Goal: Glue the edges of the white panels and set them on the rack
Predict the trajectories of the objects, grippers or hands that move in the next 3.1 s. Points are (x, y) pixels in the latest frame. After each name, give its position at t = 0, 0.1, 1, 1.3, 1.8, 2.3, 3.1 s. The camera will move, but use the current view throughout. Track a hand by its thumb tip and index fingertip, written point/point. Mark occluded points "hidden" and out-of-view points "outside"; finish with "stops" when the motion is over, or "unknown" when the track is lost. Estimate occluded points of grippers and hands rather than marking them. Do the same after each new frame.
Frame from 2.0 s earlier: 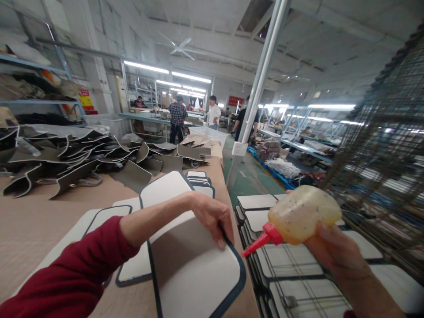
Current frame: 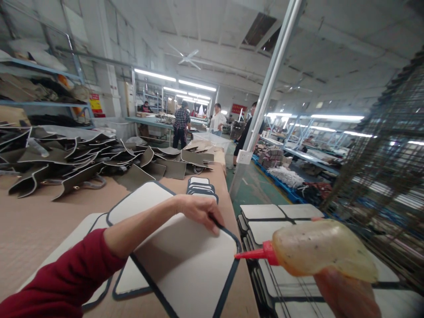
white panel with dark border: (178, 252) (177, 250) (179, 249) (180, 245) (178, 242) (178, 238) (182, 243)
glue bottle with red nozzle: (317, 249) (318, 247) (311, 251) (312, 253) (314, 257) (315, 261) (312, 257)
left hand: (221, 245)/(221, 242) (221, 239)/(220, 238) (224, 227)/(220, 227) (224, 224)/(220, 226) (222, 219)/(218, 222) (219, 215)/(215, 216) (213, 200)/(209, 201)
right hand: (317, 252)/(315, 218) (320, 252)/(319, 219) (309, 255)/(306, 223) (306, 256)/(305, 225) unknown

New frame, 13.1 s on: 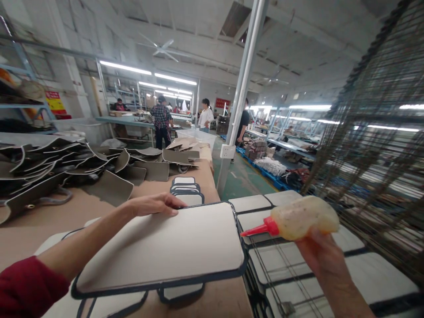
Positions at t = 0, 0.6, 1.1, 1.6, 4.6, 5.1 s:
white panel with dark border: (167, 247) (156, 250) (161, 250) (173, 244) (199, 223) (201, 211)
glue bottle with red nozzle: (301, 219) (304, 231) (311, 236) (313, 243) (279, 254) (288, 244)
left hand: (181, 219)/(191, 217) (177, 220)/(188, 219) (176, 217)/(186, 216) (181, 215)/(190, 213) (197, 200)/(200, 193) (197, 193)/(199, 185)
right hand: (308, 219)/(302, 205) (312, 238)/(299, 214) (315, 241)/(309, 219) (311, 247)/(332, 228) (277, 258)/(293, 236) unknown

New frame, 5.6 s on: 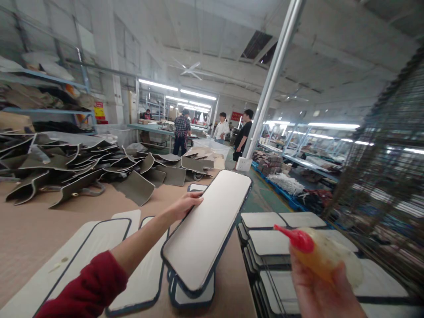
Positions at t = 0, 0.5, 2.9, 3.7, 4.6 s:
white panel with dark border: (209, 225) (205, 241) (199, 233) (196, 242) (202, 239)
glue bottle with red nozzle: (321, 253) (329, 234) (311, 262) (338, 239) hidden
left hand: (212, 201)/(211, 195) (207, 214)/(211, 208) (199, 211)/(204, 205) (192, 220)/(201, 214) (199, 219)/(206, 214)
right hand: (337, 257)/(324, 242) (326, 234)/(346, 222) (316, 268)/(310, 247) (335, 239)/(350, 219) unknown

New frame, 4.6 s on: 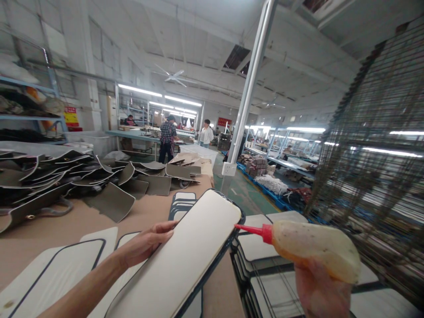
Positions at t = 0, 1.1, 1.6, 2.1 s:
white panel with dark border: (184, 256) (205, 257) (224, 269) (239, 281)
glue bottle with red nozzle: hidden hidden (297, 239) (326, 271)
left hand: (180, 233)/(189, 226) (205, 231)/(204, 225) (222, 236)/(222, 229) (234, 241)/(235, 233)

